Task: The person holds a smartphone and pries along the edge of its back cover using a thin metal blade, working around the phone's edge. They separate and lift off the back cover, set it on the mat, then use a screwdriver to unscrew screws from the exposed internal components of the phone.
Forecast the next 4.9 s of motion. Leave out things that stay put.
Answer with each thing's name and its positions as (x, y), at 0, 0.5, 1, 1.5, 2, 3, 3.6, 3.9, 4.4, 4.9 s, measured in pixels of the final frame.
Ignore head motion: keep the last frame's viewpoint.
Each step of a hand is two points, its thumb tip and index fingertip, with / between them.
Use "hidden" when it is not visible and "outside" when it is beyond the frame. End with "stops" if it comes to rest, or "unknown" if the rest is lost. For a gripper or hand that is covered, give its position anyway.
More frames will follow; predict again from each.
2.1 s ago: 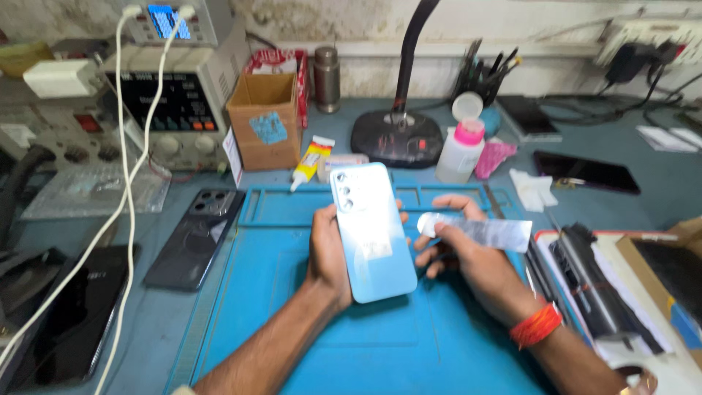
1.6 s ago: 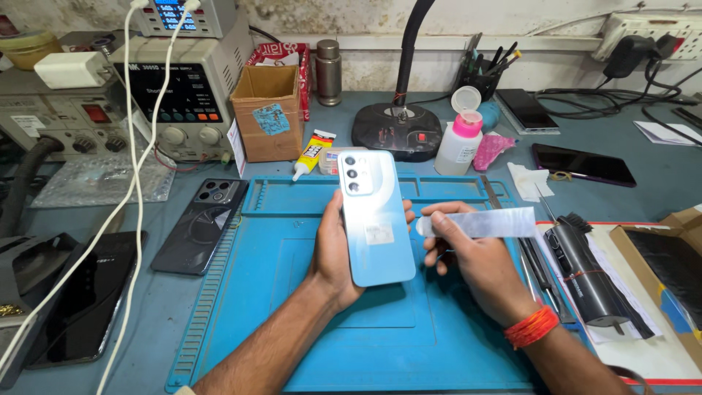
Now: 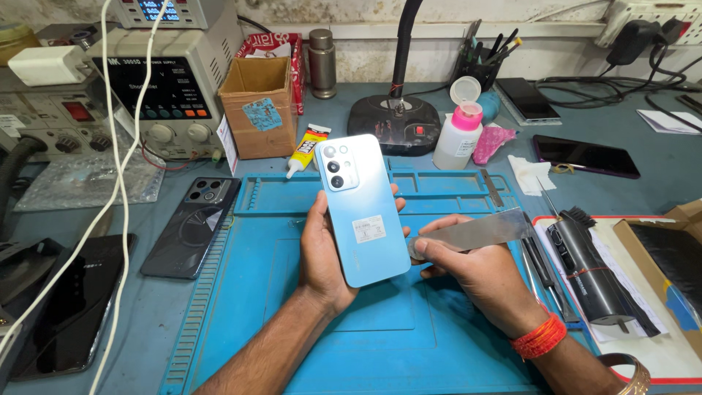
thin metal pry blade: (468, 235) (468, 234) (464, 239) (458, 246) (457, 248) (462, 236) (462, 241) stops
left hand: (321, 191)/(375, 175) (322, 192)/(374, 176) (322, 195)/(374, 180) (320, 200)/(372, 185) (319, 203)/(369, 186) (306, 198)/(364, 178) (305, 198)/(362, 177) (306, 196)/(365, 177) (319, 194)/(381, 186) (318, 193)/(380, 184)
right hand: (423, 243)/(421, 236) (423, 244)/(422, 237) (418, 250)/(420, 242) (410, 253)/(406, 255) (407, 253)/(406, 254) (417, 245)/(412, 248) (415, 247)/(409, 251) (417, 246)/(413, 250) (416, 261)/(415, 268) (415, 262)/(414, 269)

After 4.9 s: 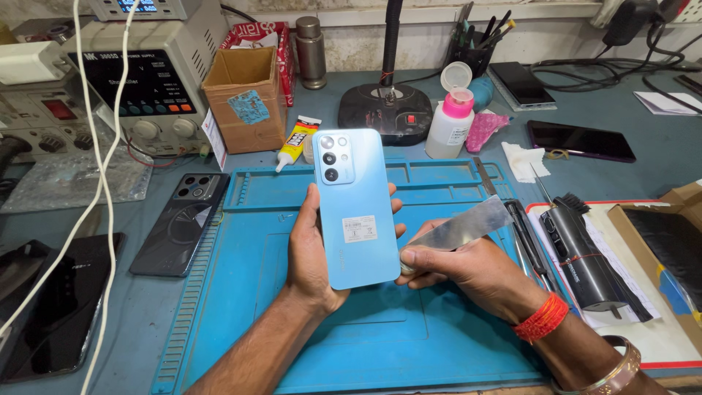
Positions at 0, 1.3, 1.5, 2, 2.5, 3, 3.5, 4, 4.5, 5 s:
light blue smartphone: (356, 208) (355, 196) (361, 195) (361, 198) (354, 198) (347, 200) (341, 200) (344, 189) (353, 191) (340, 193)
phone back cover, blue with grey inside: (356, 208) (355, 196) (361, 195) (361, 198) (354, 198) (347, 200) (341, 200) (344, 189) (353, 191) (340, 193)
thin metal pry blade: (456, 232) (465, 221) (461, 223) (460, 229) (460, 229) (458, 228) (459, 226) (467, 218) (469, 215) (466, 230)
left hand: (309, 186)/(373, 175) (317, 189)/(377, 172) (320, 189)/(388, 187) (320, 192)/(390, 196) (315, 195)/(379, 189) (311, 204)/(371, 187) (308, 211)/(360, 181) (303, 198)/(359, 165) (313, 199)/(375, 171) (303, 208)/(362, 172)
right hand: (409, 253)/(409, 259) (425, 227)/(412, 236) (420, 234)/(411, 250) (414, 241)/(405, 250) (411, 241)/(401, 250) (408, 238)/(405, 258) (414, 228)/(408, 261) (443, 208)/(423, 226) (435, 215)/(422, 233) (431, 221)/(411, 233)

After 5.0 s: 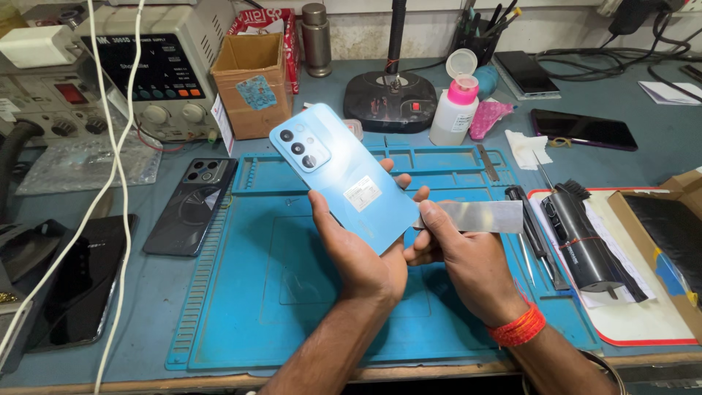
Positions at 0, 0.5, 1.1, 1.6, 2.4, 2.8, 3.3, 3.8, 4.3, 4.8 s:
light blue smartphone: (344, 179) (339, 183) (336, 186) (394, 164) (400, 216) (405, 219) (404, 202) (397, 203) (390, 202) (389, 202)
phone back cover, blue with grey inside: (344, 179) (339, 183) (336, 186) (394, 164) (403, 216) (412, 222) (414, 205) (409, 201) (403, 198) (403, 195)
thin metal pry blade: (468, 216) (468, 232) (462, 237) (550, 134) (447, 82) (428, 77) (441, 83) (429, 84) (417, 81) (420, 81)
left hand: (309, 193)/(367, 159) (307, 210)/(346, 156) (308, 209)/(344, 158) (437, 273)/(443, 268) (393, 168)/(416, 143) (427, 203)/(410, 144) (434, 213)/(409, 149) (423, 202)/(397, 146) (411, 198)/(390, 146) (408, 201)/(388, 149)
right hand: (434, 208)/(414, 220) (428, 208)/(418, 233) (419, 210)/(410, 240) (467, 161)/(457, 172) (426, 163)/(408, 161) (437, 165)/(436, 126) (439, 174)/(424, 164) (426, 175)/(414, 179) (418, 170)/(411, 182) (420, 168)/(405, 174)

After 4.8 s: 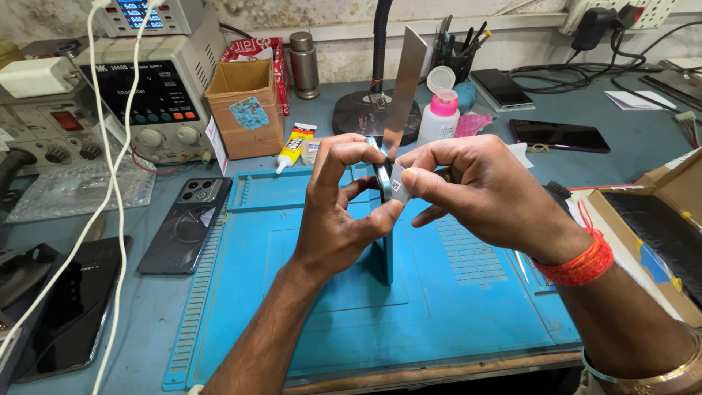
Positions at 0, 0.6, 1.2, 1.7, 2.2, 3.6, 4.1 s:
light blue smartphone: (382, 211) (383, 214) (384, 216) (370, 221) (358, 229) (366, 212) (362, 214)
phone back cover, blue with grey inside: (395, 203) (398, 202) (399, 206) (380, 216) (366, 228) (389, 216) (385, 215)
thin metal pry blade: (404, 94) (408, 92) (420, 93) (374, 88) (411, 110) (426, 243) (426, 243)
left hand: (400, 208)/(378, 160) (402, 208)/(379, 160) (398, 208)/(381, 161) (373, 195)/(369, 148) (362, 178)/(374, 145) (397, 226)/(343, 172) (397, 227)/(334, 180)
right hand: (409, 175)/(396, 183) (417, 176)/(400, 172) (420, 172)/(410, 187) (396, 158)/(396, 142) (397, 146)/(385, 136) (389, 193)/(374, 198) (374, 198)/(371, 205)

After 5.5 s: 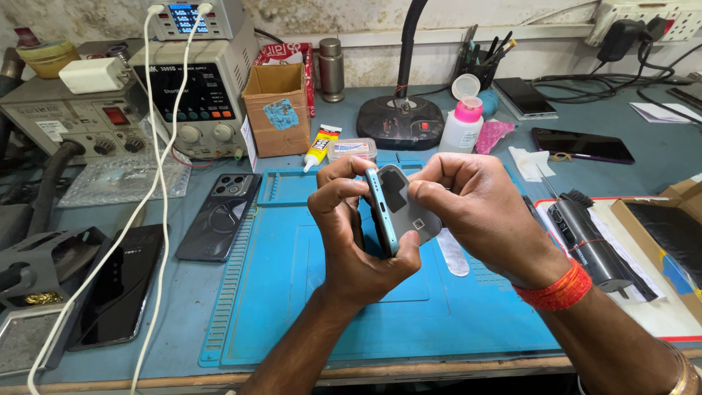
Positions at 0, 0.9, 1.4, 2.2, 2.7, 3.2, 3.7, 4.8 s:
light blue smartphone: (375, 216) (372, 207) (369, 211) (393, 213) (384, 217) (389, 217) (388, 217) (389, 211)
phone back cover, blue with grey inside: (408, 211) (408, 204) (404, 207) (419, 195) (398, 199) (404, 202) (412, 200) (409, 198)
left hand: (410, 236)/(356, 192) (393, 223)/(393, 171) (385, 220)/(388, 169) (414, 230)/(360, 138) (401, 207)/(359, 142) (409, 214)/(359, 148) (407, 219)/(357, 143) (415, 222)/(348, 144)
right hand: (413, 186)/(413, 199) (421, 173)/(421, 185) (421, 168)/(421, 180) (425, 156)/(424, 169) (418, 230)/(414, 228) (418, 233)/(413, 234) (425, 226)/(422, 234) (421, 216)/(420, 225)

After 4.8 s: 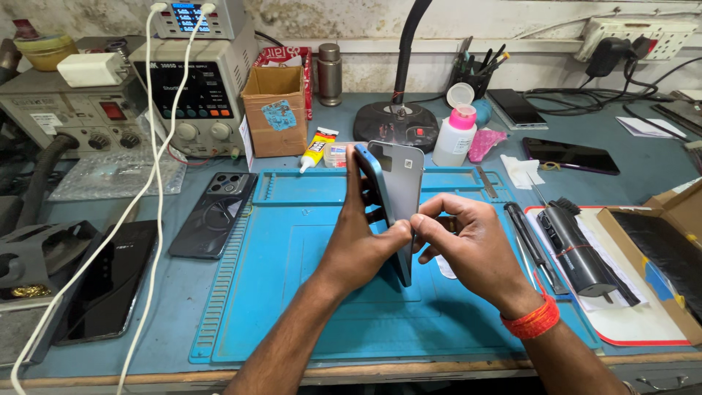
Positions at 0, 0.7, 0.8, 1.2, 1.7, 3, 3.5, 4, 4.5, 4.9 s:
light blue smartphone: (383, 214) (378, 208) (377, 207) (378, 207) (376, 208) (370, 211) (365, 204) stops
phone back cover, blue with grey inside: (403, 202) (392, 197) (392, 197) (393, 197) (394, 199) (397, 192) (404, 188) (408, 187) (413, 189) (419, 191)
left hand: (408, 225)/(344, 147) (400, 228)/(341, 152) (399, 228)/(339, 154) (400, 226)/(337, 156) (399, 225)/(341, 152) (390, 229)/(348, 150) (379, 213)/(376, 172) (368, 205)/(377, 184) (361, 198)/(377, 183) (357, 197)/(382, 191)
right hand: (414, 219)/(413, 229) (410, 251)/(400, 250) (409, 252)/(398, 250) (411, 249)/(405, 251) (415, 244)/(409, 248) (432, 230)/(429, 234) (440, 223)/(437, 229) (446, 220)/(442, 227) (450, 220)/(446, 230) (455, 219)/(448, 231)

